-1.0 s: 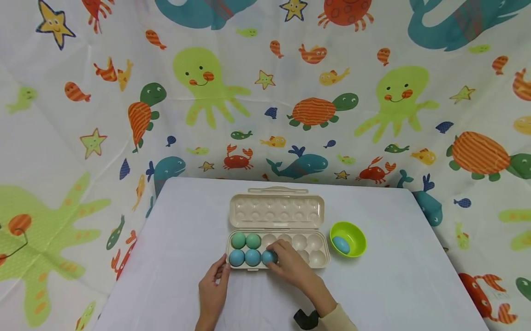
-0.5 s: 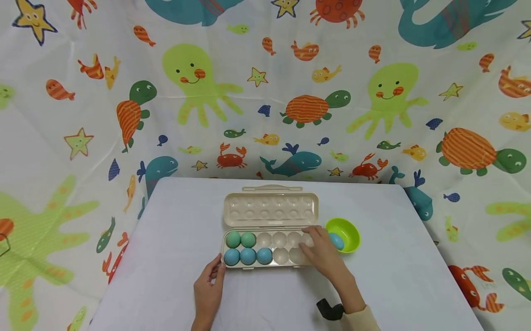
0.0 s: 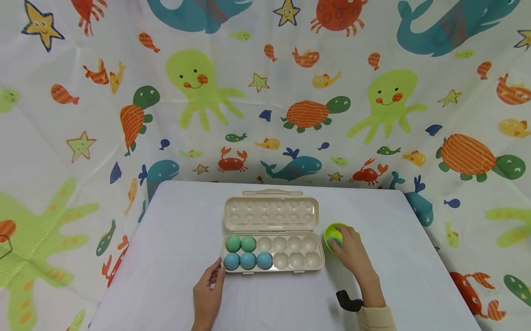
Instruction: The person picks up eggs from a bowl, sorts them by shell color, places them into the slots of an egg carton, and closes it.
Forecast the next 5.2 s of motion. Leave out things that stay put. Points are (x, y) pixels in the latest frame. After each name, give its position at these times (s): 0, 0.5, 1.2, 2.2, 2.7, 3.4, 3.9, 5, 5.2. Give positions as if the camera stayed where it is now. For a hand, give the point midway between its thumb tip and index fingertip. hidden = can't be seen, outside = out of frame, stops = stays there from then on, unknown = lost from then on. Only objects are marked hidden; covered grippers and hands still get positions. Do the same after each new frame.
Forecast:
blue egg: (335, 242) (333, 242) (337, 237) (287, 253) (281, 259) stops
left hand: (217, 265) (217, 265) (217, 265) (218, 265) (217, 265) (217, 264) (217, 264) (213, 228) (218, 209)
right hand: (331, 236) (327, 241) (332, 237) (281, 255) (275, 260) (281, 236) (302, 192) stops

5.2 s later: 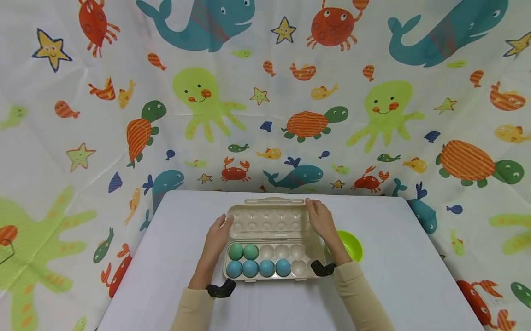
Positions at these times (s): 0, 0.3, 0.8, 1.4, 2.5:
beige egg carton lid: (272, 221) (273, 219) (274, 223) (275, 240) (274, 258)
left hand: (221, 218) (226, 206) (226, 209) (230, 231) (246, 275)
right hand: (304, 200) (304, 201) (308, 210) (311, 233) (299, 273)

